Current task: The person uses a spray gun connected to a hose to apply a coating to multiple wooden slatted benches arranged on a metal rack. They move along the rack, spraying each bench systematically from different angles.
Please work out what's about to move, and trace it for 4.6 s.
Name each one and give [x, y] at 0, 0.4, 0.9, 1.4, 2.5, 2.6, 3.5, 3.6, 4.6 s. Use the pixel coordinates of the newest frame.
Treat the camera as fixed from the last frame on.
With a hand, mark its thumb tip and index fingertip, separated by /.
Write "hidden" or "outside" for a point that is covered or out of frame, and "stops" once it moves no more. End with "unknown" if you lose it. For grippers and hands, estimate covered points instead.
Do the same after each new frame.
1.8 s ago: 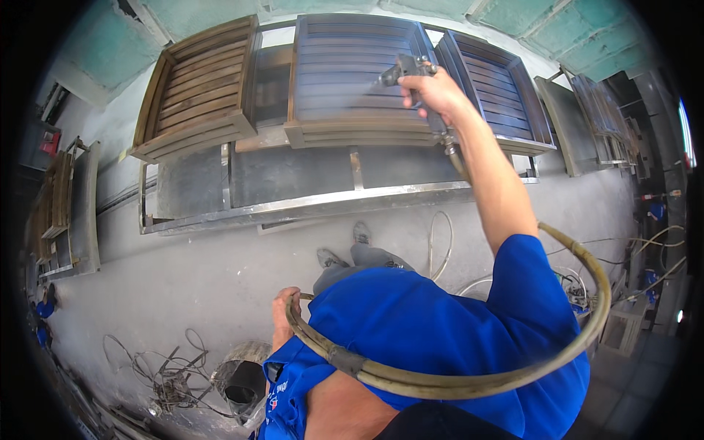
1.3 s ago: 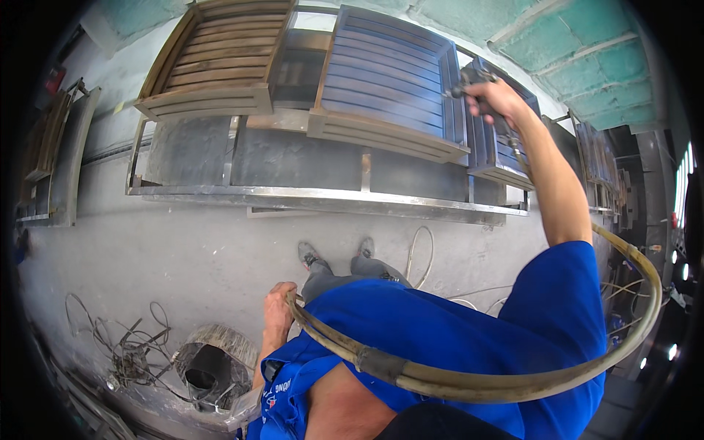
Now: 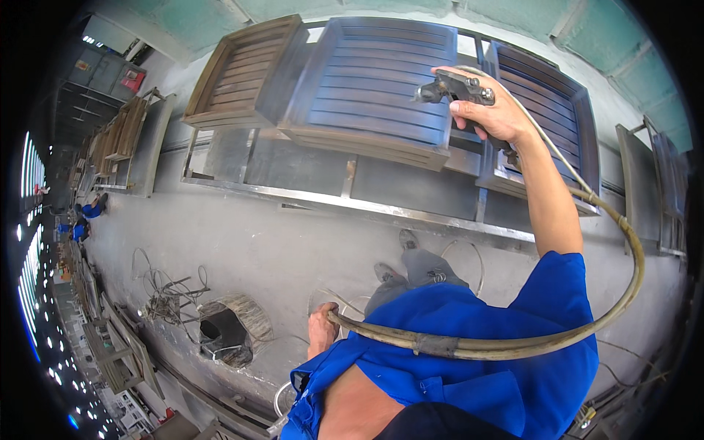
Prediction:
black spray gun: [458, 89] [407, 36] [560, 69] [552, 171] outside outside [318, 5] outside [242, 36]
yellowish taped spray hose: [437, 345] [429, 316] [458, 339] [514, 323] [337, 282] [347, 282] [333, 292] [336, 296] [259, 251]
left hand: [335, 311]/[336, 307] [365, 331]/[363, 325] [400, 335]/[395, 327] [381, 318]/[380, 312] [286, 319]/[287, 314] [282, 313]/[283, 308] [282, 299]/[283, 294] [282, 305]/[282, 300] [211, 283]/[213, 284]
right hand: [450, 103]/[433, 68] [403, 40]/[399, 18] [556, 78]/[550, 55] [547, 186]/[543, 151] [317, 0]/outside outside [314, 12]/[314, 2] [316, 0]/outside [238, 42]/[240, 28]

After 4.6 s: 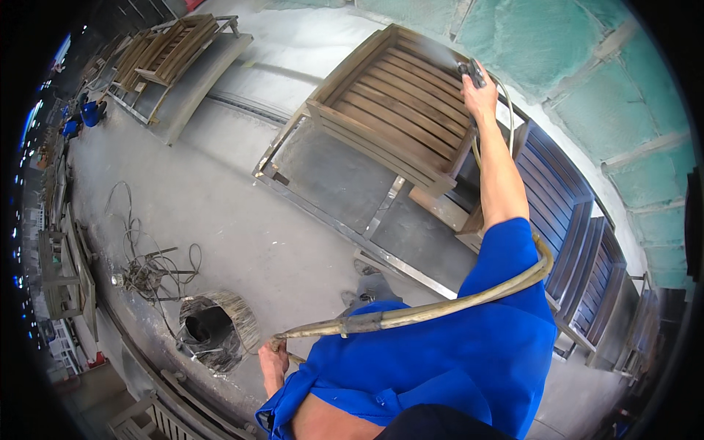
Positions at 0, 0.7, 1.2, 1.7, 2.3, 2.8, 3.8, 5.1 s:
black spray gun: [472, 73] [441, 81] [457, 40] [514, 101] [487, 62] [406, 7] [438, 52] [450, 40]
yellowish taped spray hose: [362, 323] [388, 317] [298, 321] [270, 288] [235, 274] [281, 292] [167, 245] [184, 202]
left hand: [282, 340]/[281, 339] [281, 320]/[283, 314] [271, 318]/[267, 317] [269, 308]/[269, 307] [240, 287]/[240, 285] [219, 250]/[221, 249] [204, 157]/[208, 156] [206, 143]/[207, 143]
right hand: [464, 74]/[474, 60] [434, 89]/[429, 70] [451, 43]/[459, 27] [503, 103]/[518, 94] [476, 61]/[492, 55] [396, 13]/outside [438, 59]/[436, 46] [438, 45]/[456, 38]

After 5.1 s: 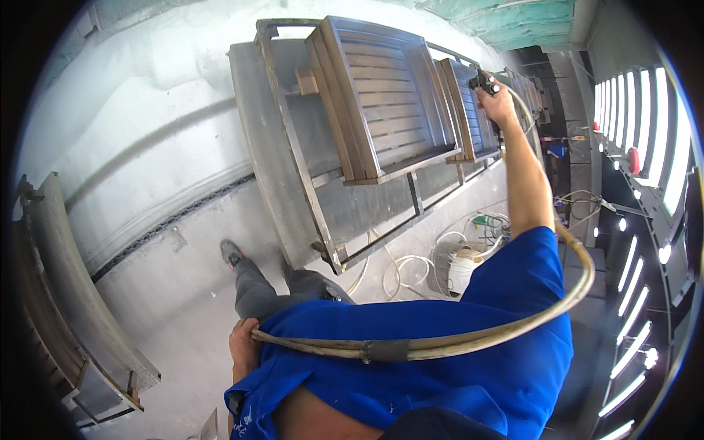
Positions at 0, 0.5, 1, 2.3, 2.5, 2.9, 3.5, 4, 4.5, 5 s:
black spray gun: [484, 84] [465, 94] [473, 117] [490, 137] [467, 142] [487, 125] [459, 102] [440, 115] [295, 32] [276, 111]
yellowish taped spray hose: [386, 351] [370, 336] [357, 337] [302, 337] [344, 362] [354, 388] [318, 405] outside outside outside
left hand: [256, 326]/[256, 324] [270, 329]/[270, 323] [268, 325]/[267, 319] [252, 329]/[252, 325] [258, 325]/[256, 321] [236, 317]/[236, 314] [191, 299]/[192, 298] [190, 280]/[189, 280] [190, 311]/[190, 310] [189, 309]/[189, 307]
right hand: [477, 89]/[479, 74] [458, 96]/[457, 96] [467, 122]/[464, 115] [477, 143]/[476, 142] [462, 149]/[461, 150] [480, 130]/[483, 140] [455, 108]/[460, 115] [446, 135]/[421, 99] [300, 39]/[282, 28] [284, 117]/[260, 116]

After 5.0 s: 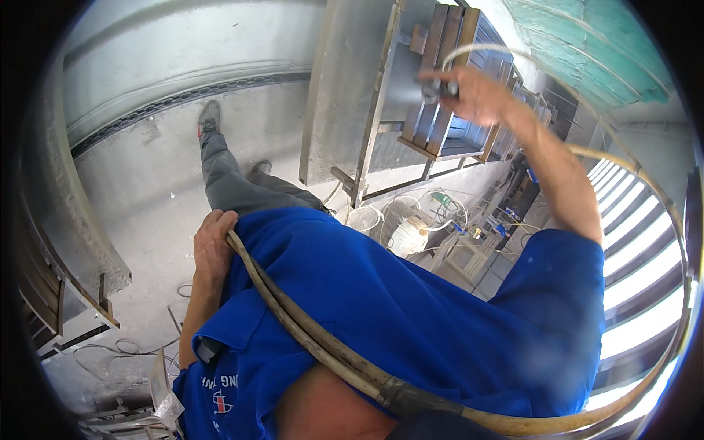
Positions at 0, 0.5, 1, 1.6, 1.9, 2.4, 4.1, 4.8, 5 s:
black spray gun: [439, 89] [497, 54] [509, 141] [494, 179] [548, 59] [555, 12] [529, 193] [536, 121] [525, 146]
yellowish taped spray hose: [418, 403] [413, 402] [399, 400] [376, 390] [371, 381] [325, 346] [271, 75] [321, 41] [301, 2]
left hand: [234, 222]/[234, 219] [228, 225]/[226, 226] [231, 219]/[230, 220] [220, 222]/[219, 222] [208, 225]/[207, 226] [190, 223]/[190, 223] outside outside outside
right hand: [443, 100]/[417, 77] [493, 59]/[479, 33] [510, 155]/[496, 121] [494, 192]/[488, 158] [539, 71]/[543, 38] [539, 12]/outside [528, 186]/[534, 193] [536, 118]/[536, 118] [524, 143]/[525, 144]

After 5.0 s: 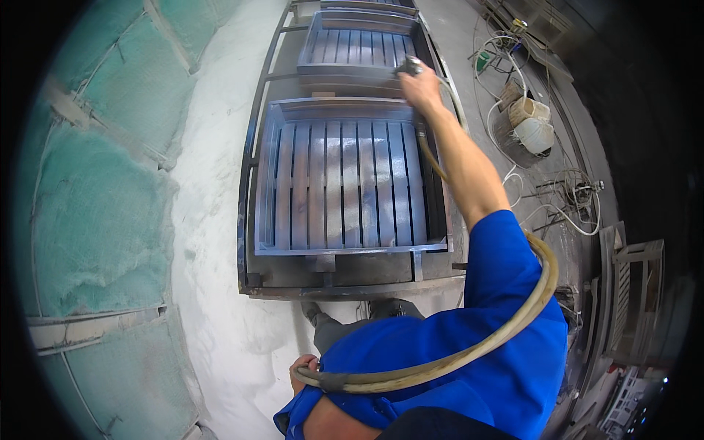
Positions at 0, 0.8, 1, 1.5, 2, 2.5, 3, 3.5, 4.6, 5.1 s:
black spray gun: [409, 68] [340, 68] [380, 71] [487, 97] [258, 146] [183, 113] [165, 266] [156, 123] [170, 117] [563, 275]
yellowish taped spray hose: [333, 382] [332, 377] [315, 386] [374, 360] [401, 388] [405, 425] outside outside [429, 420] [496, 379]
left hand: [314, 361]/[315, 359] [318, 374]/[316, 372] [315, 372]/[313, 368] [317, 364]/[317, 361] [298, 360]/[297, 359] [306, 373]/[306, 373] [310, 372]/[309, 372] [317, 378]/[317, 378] [326, 381]/[325, 381] [383, 353]/[377, 356]
right hand: [405, 76]/[403, 65] [336, 77]/[335, 66] [380, 81]/[377, 67] [478, 102]/[483, 83] [262, 158]/[237, 129] [190, 120]/[198, 110] [168, 276]/[167, 256] [163, 128]/[169, 119] [175, 134]/[178, 118] [557, 285]/[565, 254]

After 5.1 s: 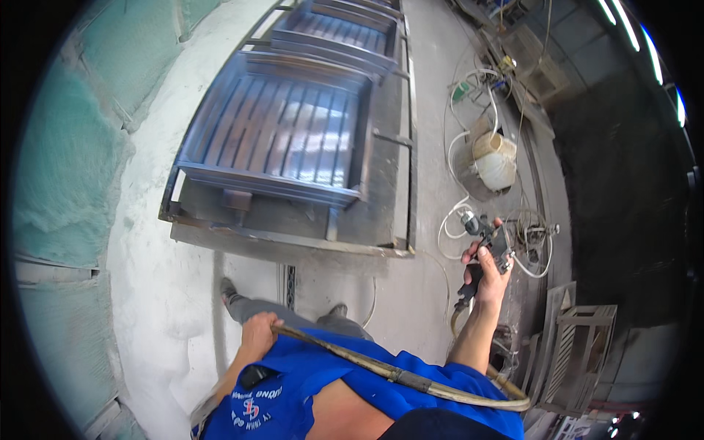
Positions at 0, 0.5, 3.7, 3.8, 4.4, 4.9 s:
black spray gun: [491, 241] [513, 215] [419, 4] [420, 23] [530, 176] [581, 247]
yellowish taped spray hose: [414, 381] [437, 343] [459, 114] [459, 113] [483, 164] [485, 220]
left hand: [281, 322]/[275, 324] [327, 313]/[328, 310] [474, 136]/[472, 143] [484, 146]/[481, 151] [508, 205]/[508, 210] [497, 227]/[497, 242]
right hand: [482, 246]/[494, 221] [510, 217]/[514, 203] [422, 7]/[418, 0] [425, 27]/[413, 20] [530, 172]/[532, 187] [578, 240]/[585, 257]

